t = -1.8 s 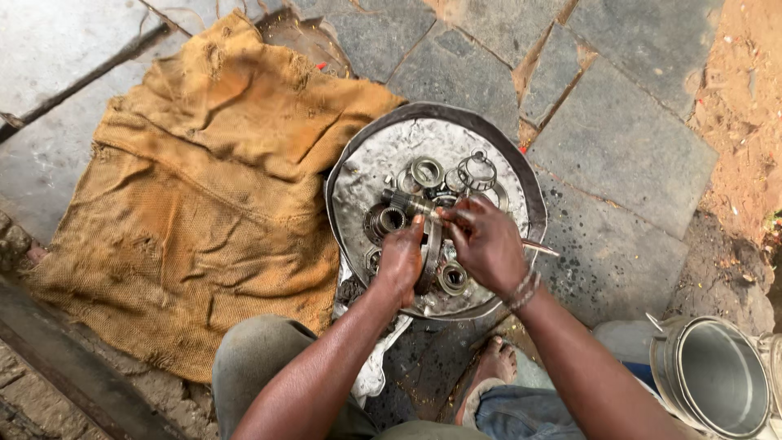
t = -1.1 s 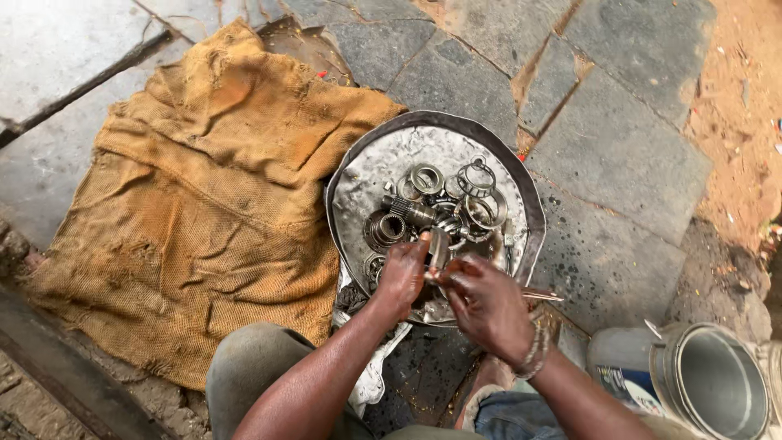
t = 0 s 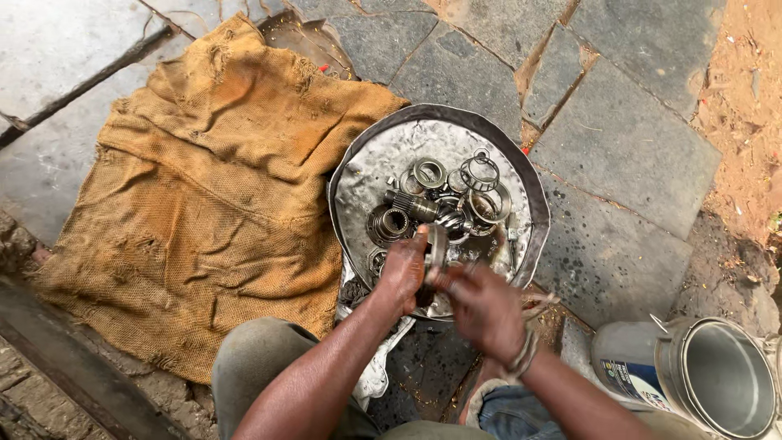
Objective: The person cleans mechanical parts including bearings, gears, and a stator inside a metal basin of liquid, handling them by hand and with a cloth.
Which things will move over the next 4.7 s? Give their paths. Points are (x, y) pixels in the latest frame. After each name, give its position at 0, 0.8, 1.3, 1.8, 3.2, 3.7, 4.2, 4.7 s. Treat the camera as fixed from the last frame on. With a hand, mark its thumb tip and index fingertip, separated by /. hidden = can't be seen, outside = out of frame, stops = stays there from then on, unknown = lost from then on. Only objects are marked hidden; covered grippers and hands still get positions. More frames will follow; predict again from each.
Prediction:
large threaded metal ring with orange notched face: (435, 259) (425, 259) (429, 272) (425, 273) (406, 265) (396, 260) (416, 258) (425, 261)
worn toothbrush: (499, 290) (496, 261) (500, 292) (499, 282) hidden hidden (457, 242) (447, 234)
left hand: (421, 229)/(436, 254) (411, 225)/(428, 240) (418, 240)/(427, 268) (414, 242)/(422, 254) (378, 238)/(397, 241) (375, 239)/(395, 247) (402, 226)/(421, 240) (418, 224)/(431, 247)
right hand: (451, 281)/(428, 277) (453, 251)/(436, 245) (448, 288)/(432, 287) (448, 278)/(437, 267) (477, 276)/(471, 279) (466, 291)/(465, 285) (462, 251)/(458, 239) (464, 247)/(454, 245)

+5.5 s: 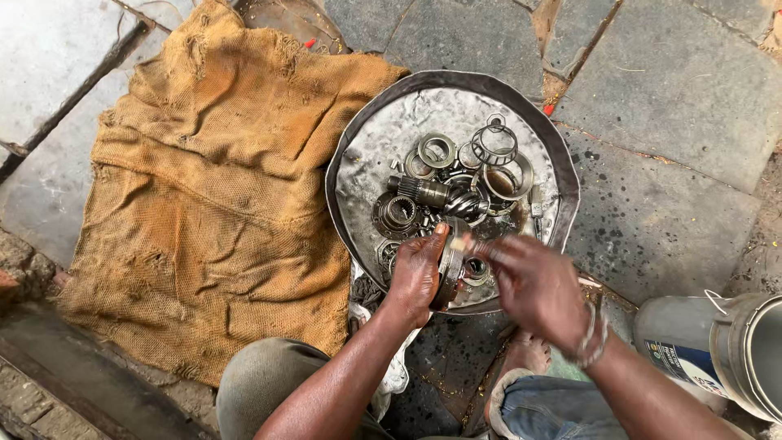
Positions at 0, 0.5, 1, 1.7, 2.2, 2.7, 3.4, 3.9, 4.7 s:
large threaded metal ring with orange notched face: (450, 262) (444, 259) (435, 255) (436, 259) (432, 254) (435, 252) (438, 259) (442, 254) (457, 253)
worn toothbrush: (519, 264) (523, 262) (506, 293) (514, 278) (508, 289) (517, 269) (508, 304) (511, 284) (535, 263)
left hand: (444, 228)/(436, 239) (437, 226)/(452, 247) (422, 219)/(443, 240) (422, 217)/(441, 239) (413, 212)/(435, 239) (418, 215)/(425, 232) (422, 224)/(443, 243) (428, 228)/(443, 245) (443, 245)/(457, 250)
right hand: (496, 258)/(477, 245) (492, 255)/(476, 243) (476, 290)/(449, 272) (474, 284)/(447, 264) (470, 296)/(443, 278) (481, 271)/(464, 256) (481, 319)/(453, 288) (482, 284)/(466, 270) (505, 253)/(485, 238)

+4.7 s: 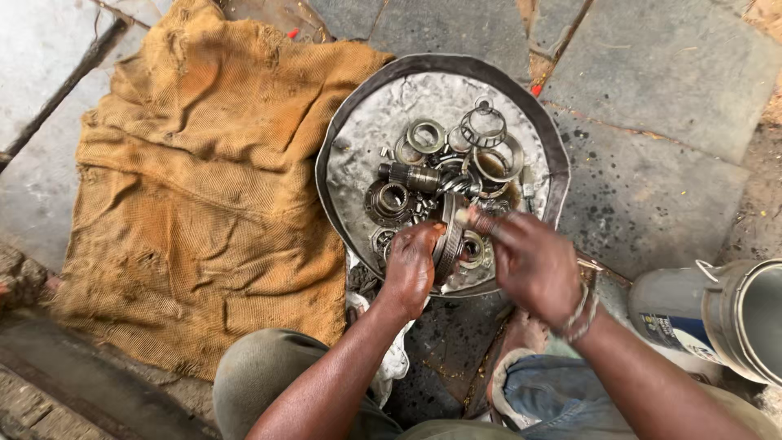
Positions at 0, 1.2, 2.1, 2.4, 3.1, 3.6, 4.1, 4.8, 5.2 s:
worn toothbrush: (528, 242) (533, 244) (510, 258) (508, 262) (517, 254) (520, 258) (533, 243) (531, 245) (545, 243)
left hand: (436, 229)/(450, 234) (466, 252)/(461, 245) (448, 258)/(443, 244) (446, 259)/(443, 243) (443, 258)/(438, 245) (453, 257)/(438, 234) (461, 252)/(445, 231) (458, 253)/(446, 237) (465, 255)/(457, 240)
right hand: (498, 234)/(477, 219) (501, 224)/(488, 217) (478, 248)/(466, 244) (482, 246)/(468, 234) (487, 246)/(471, 228) (486, 247)/(472, 231) (498, 223)/(484, 211) (495, 224)/(478, 207) (502, 233)/(490, 214)

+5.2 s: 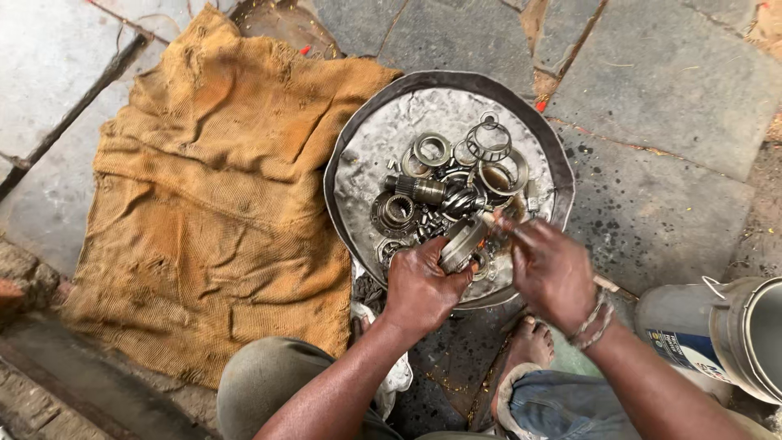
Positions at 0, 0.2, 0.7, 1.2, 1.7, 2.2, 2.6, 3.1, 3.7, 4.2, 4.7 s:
large threaded metal ring with orange notched face: (464, 243) (458, 247) (456, 241) (459, 242) (456, 244) (451, 239) (447, 239) (450, 237) (451, 237) (450, 243) (477, 252)
worn toothbrush: (552, 254) (531, 267) (539, 253) (540, 259) (531, 272) (517, 277) (517, 270) (503, 280) (532, 250) (517, 267) (503, 303)
left hand: (472, 265)/(465, 250) (472, 268)/(461, 247) (468, 262)/(458, 245) (463, 270)/(443, 245) (466, 269)/(457, 255) (457, 260)/(451, 255) (464, 258)/(447, 252) (443, 260)/(447, 232) (460, 258)/(451, 252) (458, 260)/(452, 243) (494, 285)/(479, 270)
right hand: (510, 244)/(497, 226) (502, 263)/(483, 241) (504, 238)/(492, 228) (503, 240)/(492, 224) (498, 263)/(481, 243) (483, 269)/(466, 242) (485, 261)/(467, 239) (479, 285)/(460, 256) (502, 243)/(488, 232) (493, 255)/(475, 234) (507, 231)/(480, 232)

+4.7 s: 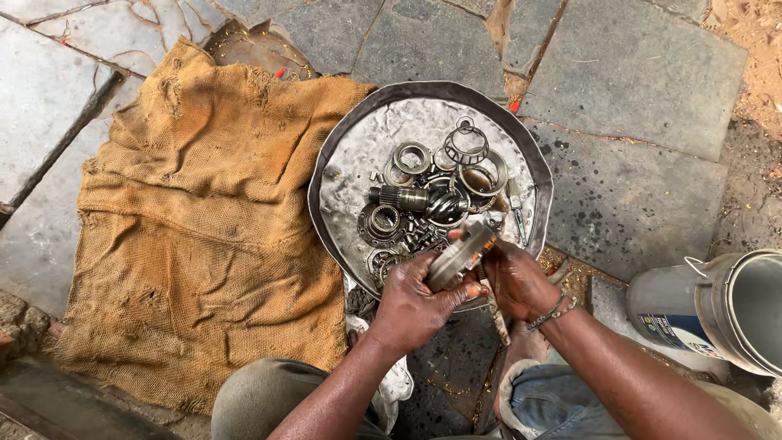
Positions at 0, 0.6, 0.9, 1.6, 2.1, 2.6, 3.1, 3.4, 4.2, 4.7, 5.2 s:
large threaded metal ring with orange notched face: (461, 257) (437, 253) (436, 250) (437, 252) (433, 254) (426, 254) (435, 244) (434, 254) (391, 245) (390, 256) (399, 262)
worn toothbrush: (492, 304) (485, 223) (494, 286) (499, 287) (516, 255) (505, 254) (506, 314) (506, 309) (441, 289) stops
left hand: (476, 288)/(461, 275) (447, 276)/(442, 254) (438, 276)/(437, 245) (433, 273)/(437, 261) (440, 278)/(437, 265) (435, 278)/(431, 262) (389, 213)/(400, 218) (399, 233)/(410, 234) (340, 234)/(371, 231) (340, 243)/(372, 239) (357, 249)/(392, 254)
right hand: (489, 233)/(464, 235) (489, 233)/(477, 207) (469, 275)/(445, 260) (466, 278)/(440, 261) (485, 243)/(467, 230) (475, 250)/(463, 237) (483, 254)/(473, 233) (479, 248)/(466, 228) (445, 257)/(452, 243) (499, 231)/(504, 230) (500, 231)/(500, 224)

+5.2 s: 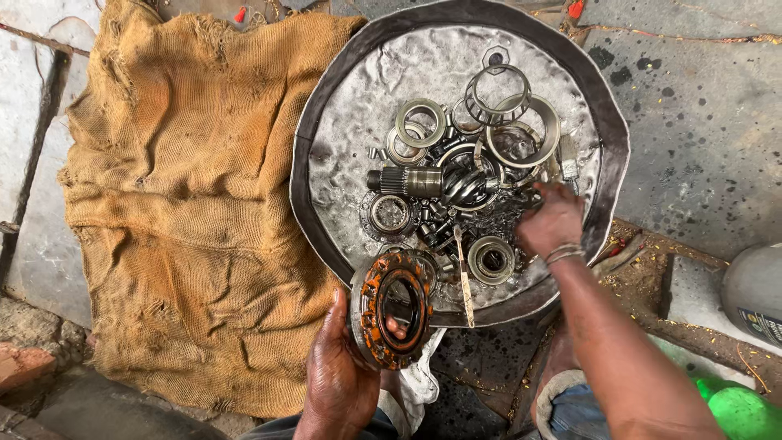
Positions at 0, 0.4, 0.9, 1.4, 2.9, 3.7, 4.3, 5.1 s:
large threaded metal ring with orange notched face: (391, 309) (385, 321) (380, 319) (426, 260) (448, 324) (429, 304) (414, 302) (381, 313)
left hand: (334, 298)/(381, 299) (337, 301)/(382, 299) (331, 295)/(377, 284) (410, 263)/(424, 247) (440, 322)/(457, 296) (345, 305)/(386, 278) (370, 287)/(378, 280) (325, 295)/(355, 285)
right hand: (534, 206)/(534, 194) (523, 203)/(540, 192) (498, 225)/(492, 214) (410, 281)/(399, 254) (465, 286)/(455, 267) (505, 258)/(486, 245) (492, 212)/(487, 205) (511, 229)/(513, 215)

